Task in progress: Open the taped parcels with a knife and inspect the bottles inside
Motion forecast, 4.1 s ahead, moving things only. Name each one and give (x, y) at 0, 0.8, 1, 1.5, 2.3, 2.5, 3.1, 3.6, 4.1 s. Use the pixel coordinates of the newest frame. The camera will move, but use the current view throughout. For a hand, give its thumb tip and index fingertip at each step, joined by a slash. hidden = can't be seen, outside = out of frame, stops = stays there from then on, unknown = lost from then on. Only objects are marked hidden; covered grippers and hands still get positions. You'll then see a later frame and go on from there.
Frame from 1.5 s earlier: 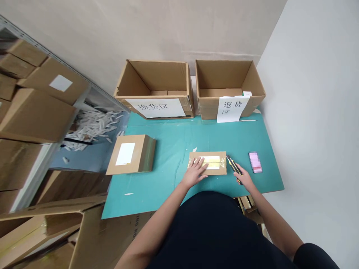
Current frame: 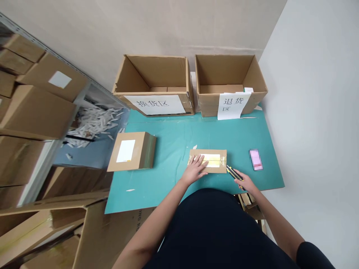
small taped cardboard parcel: (208, 161) (208, 161) (208, 160) (208, 153) (212, 158) (212, 158) (209, 165) stops
yellow and black utility knife: (235, 175) (236, 169) (236, 170) (232, 156) (227, 144) (237, 161) (228, 146) (234, 162) (235, 163)
left hand: (207, 173)/(208, 162) (206, 173)/(208, 162) (208, 170)/(209, 160) (203, 160)/(203, 151) (200, 154)/(200, 146) (200, 151)/(201, 141) (197, 177)/(192, 162) (208, 178)/(209, 162) (209, 177)/(209, 163)
right hand: (234, 180)/(233, 169) (235, 174)/(237, 164) (234, 172)/(237, 165) (230, 157)/(233, 152) (225, 147)/(228, 140) (233, 162)/(239, 156) (227, 149)/(229, 142) (235, 169)/(235, 159) (235, 169)/(235, 159)

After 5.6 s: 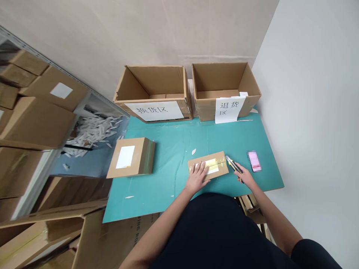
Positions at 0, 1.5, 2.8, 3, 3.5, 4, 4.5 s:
yellow and black utility knife: (234, 166) (233, 168) (236, 173) (236, 174) (237, 177) (238, 179) (236, 172)
right hand: (235, 172)/(234, 162) (233, 172)/(233, 162) (235, 178)/(234, 167) (236, 179)/(235, 168) (236, 182)/(235, 172) (240, 186)/(238, 175) (234, 177)/(235, 166)

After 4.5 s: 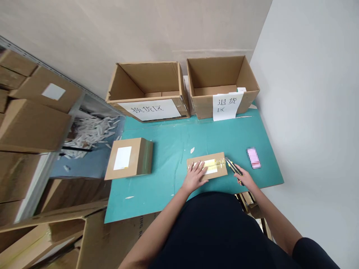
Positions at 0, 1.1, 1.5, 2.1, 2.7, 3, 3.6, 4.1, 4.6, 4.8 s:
yellow and black utility knife: (235, 169) (234, 176) (237, 177) (236, 167) (237, 173) (237, 176) (242, 168) (237, 153) (234, 153) (235, 158)
right hand: (233, 174)/(234, 164) (234, 182)/(233, 171) (237, 182)/(235, 171) (236, 174)/(236, 163) (236, 180)/(236, 169) (236, 183)/(235, 171) (241, 175)/(242, 166) (236, 158)/(239, 155) (231, 156)/(233, 151) (218, 163)/(214, 155)

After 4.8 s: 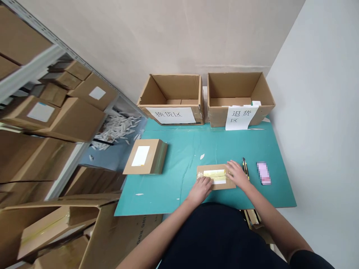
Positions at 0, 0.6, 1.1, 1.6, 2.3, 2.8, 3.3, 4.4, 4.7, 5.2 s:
left hand: (210, 189)/(214, 181) (210, 187)/(214, 181) (211, 185)/(215, 179) (211, 186)/(215, 180) (211, 190)/(214, 191) (216, 192)/(218, 185) (210, 182)/(209, 181) (199, 184)/(199, 176) (202, 192)/(199, 173) (204, 195)/(203, 175)
right hand: (227, 173)/(224, 165) (223, 173)/(219, 165) (221, 169)/(216, 163) (220, 170)/(216, 164) (221, 158)/(220, 158) (221, 157)/(217, 150) (223, 185)/(224, 184) (241, 178)/(239, 175) (238, 182)/(236, 174) unknown

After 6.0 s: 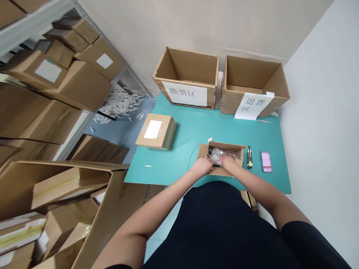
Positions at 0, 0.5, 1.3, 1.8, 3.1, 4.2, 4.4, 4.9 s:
small taped cardboard parcel: (223, 158) (226, 157) (237, 152) stops
green and white product box: (220, 160) (220, 160) (221, 160) (220, 161) (222, 154) (224, 149) (225, 149) (233, 156)
left hand: (212, 169)/(212, 166) (215, 166)/(216, 169) (217, 156)/(221, 149) (216, 152)/(220, 150) (214, 151)/(213, 143) (212, 157)/(207, 145) (210, 159)/(206, 146) (224, 173)/(222, 148)
right hand: (223, 164)/(221, 158) (221, 161)/(221, 161) (223, 162)/(222, 162) (223, 164)/(218, 155) (227, 164)/(226, 149) (234, 153)/(236, 132) (238, 155)/(244, 133) (236, 166)/(239, 141)

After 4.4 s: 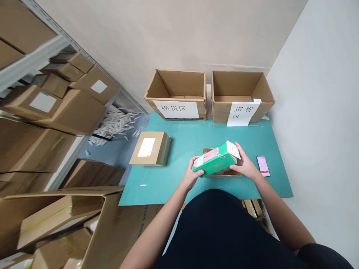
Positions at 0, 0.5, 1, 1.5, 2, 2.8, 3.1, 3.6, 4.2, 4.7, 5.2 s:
small taped cardboard parcel: (224, 166) (224, 166) (224, 166) (220, 160) (219, 144) stops
green and white product box: (216, 160) (222, 166) (217, 177) (221, 181) (220, 167) (219, 169) stops
left hand: (203, 171)/(200, 158) (218, 184)/(214, 159) (219, 192)/(213, 167) (222, 194)/(217, 173) (220, 178)/(217, 162) (216, 177)/(217, 161) (219, 179)/(211, 162) (220, 172)/(215, 160) (219, 170)/(216, 166) (219, 171)/(215, 166) (218, 173)/(216, 167)
right hand: (230, 164)/(235, 141) (228, 176)/(228, 151) (230, 186)/(228, 164) (231, 171)/(230, 172) (228, 156)/(227, 155) (226, 174)/(220, 164) (221, 176)/(220, 167) (220, 160)/(219, 159) (218, 175)/(216, 168) (220, 173)/(216, 169) (227, 172)/(221, 166)

